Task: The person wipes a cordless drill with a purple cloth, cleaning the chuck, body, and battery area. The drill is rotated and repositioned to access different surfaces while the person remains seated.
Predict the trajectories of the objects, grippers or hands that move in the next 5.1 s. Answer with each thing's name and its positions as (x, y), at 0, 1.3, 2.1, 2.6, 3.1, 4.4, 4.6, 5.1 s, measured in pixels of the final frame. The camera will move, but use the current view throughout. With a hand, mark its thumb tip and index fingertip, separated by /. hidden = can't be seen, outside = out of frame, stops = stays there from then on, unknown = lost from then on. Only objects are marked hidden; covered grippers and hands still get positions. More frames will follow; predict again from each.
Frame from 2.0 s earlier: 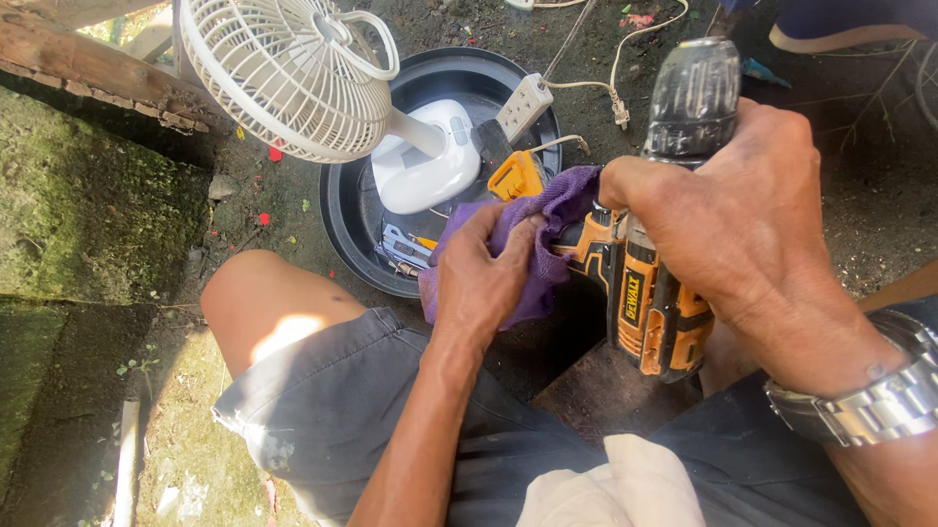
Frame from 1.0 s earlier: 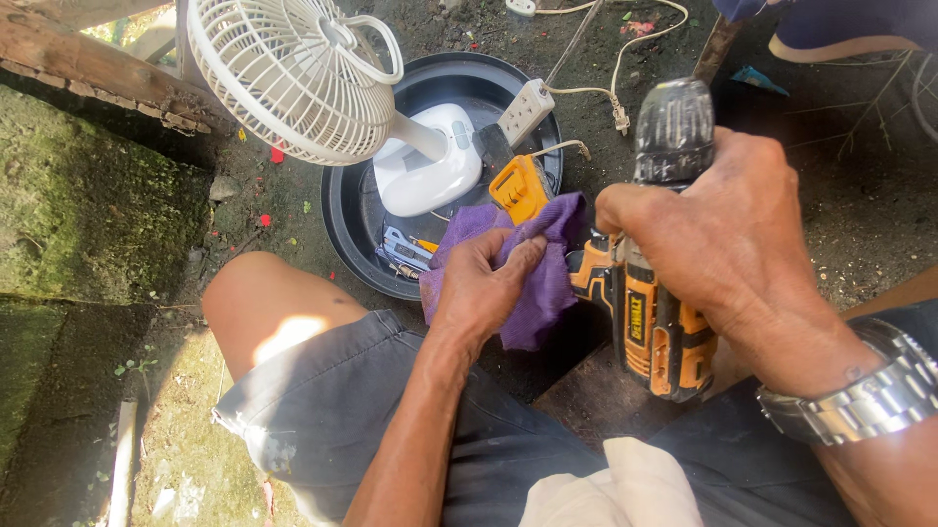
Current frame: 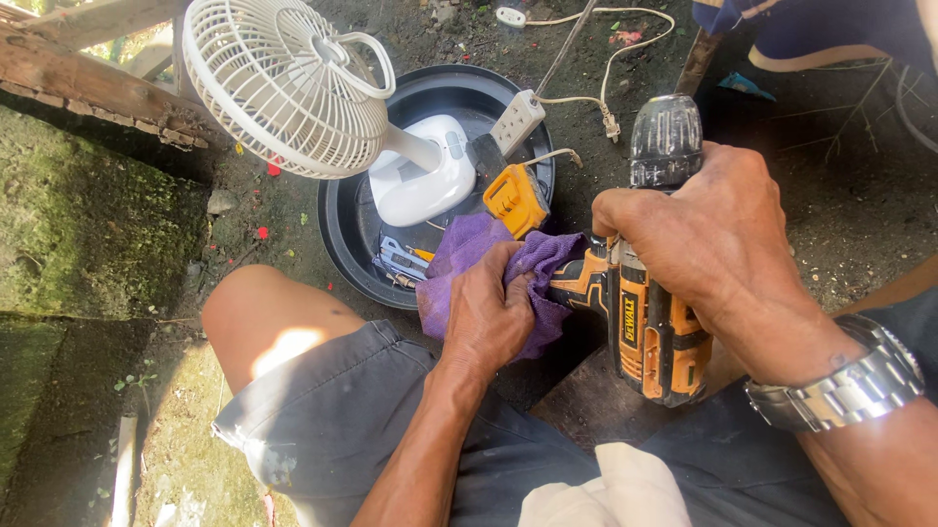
orange and black DeWalt cordless drill: (648, 274) (577, 265) (595, 249) (587, 256) (581, 258) (585, 247) (589, 248) (609, 220)
purple cloth: (501, 278) (493, 280) (474, 264) (473, 271) (469, 267) (452, 268) (453, 276) (465, 274)
left hand: (523, 276)/(523, 248) (467, 238)/(471, 260) (421, 213)/(460, 188) (430, 213)/(467, 208) (423, 216)/(474, 198) (416, 226)/(434, 212) (412, 226)/(444, 217) (395, 234)/(419, 224)
right hand: (606, 216)/(640, 213) (545, 280)/(583, 154) (627, 180)/(585, 195) (623, 195)/(583, 205) (615, 202)/(590, 210) (593, 203)/(602, 197) (607, 195)/(594, 204) (659, 168)/(617, 173)

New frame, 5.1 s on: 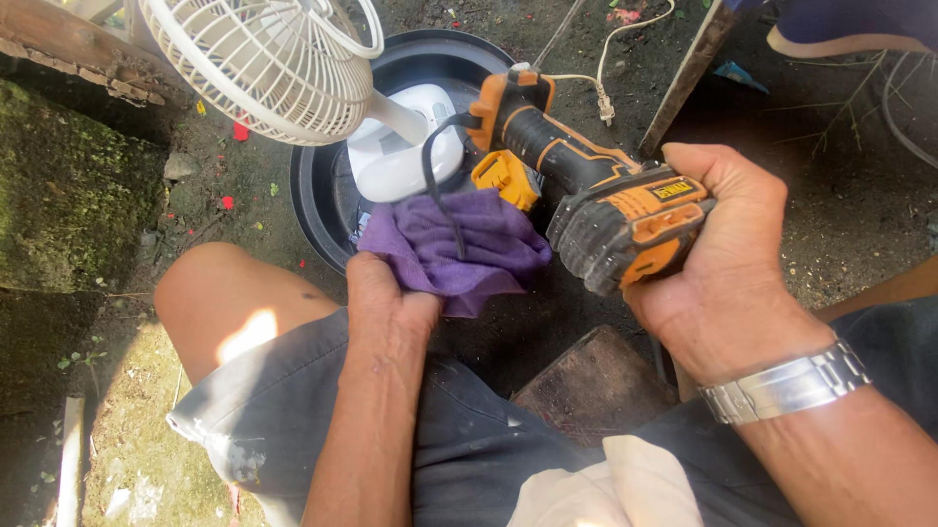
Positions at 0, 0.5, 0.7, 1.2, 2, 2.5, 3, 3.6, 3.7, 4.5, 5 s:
orange and black DeWalt cordless drill: (616, 198) (616, 225) (622, 234) (608, 239) (638, 223) (634, 202) (636, 189) (642, 207) (643, 210) (623, 214) (625, 217)
purple cloth: (454, 249) (493, 193) (497, 204) (487, 218) (515, 259) (513, 211) (490, 200) (534, 212) (529, 214) (516, 221) (519, 224)
left hand: (381, 202)/(407, 193) (520, 188)/(516, 147) (531, 208)/(539, 187) (499, 199)/(502, 190) (548, 241)/(561, 254) (562, 209)/(562, 202) (496, 171)/(510, 156) (563, 174)/(557, 168) (547, 179)/(552, 168) (541, 191)/(545, 164) (543, 200)/(545, 180)
right hand: (675, 144)/(628, 148) (651, 167)/(602, 168) (650, 178)/(605, 181) (636, 183)/(610, 193) (629, 165)/(674, 161) (659, 108)/(654, 135) (638, 121)/(646, 127) (596, 178)/(607, 159) (599, 177)/(603, 155) (581, 197)/(593, 174) (581, 203)/(592, 178)

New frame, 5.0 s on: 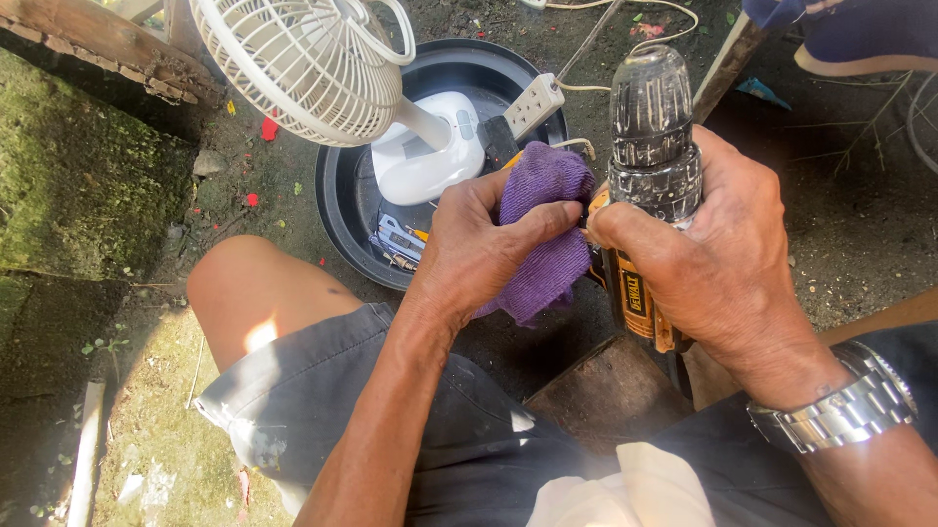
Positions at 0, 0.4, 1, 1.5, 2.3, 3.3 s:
purple cloth: (538, 234) (543, 231) (545, 229) stops
left hand: (563, 212)/(565, 192) (568, 208)/(568, 179) (575, 207)/(571, 182) (572, 212)/(571, 184) (578, 200)/(554, 215) (566, 194)/(547, 204)
right hand: (602, 216)/(614, 192) (611, 204)/(616, 189) (622, 194)/(622, 186) (622, 196)/(619, 185) (628, 186)/(626, 185) (622, 184)/(620, 189)

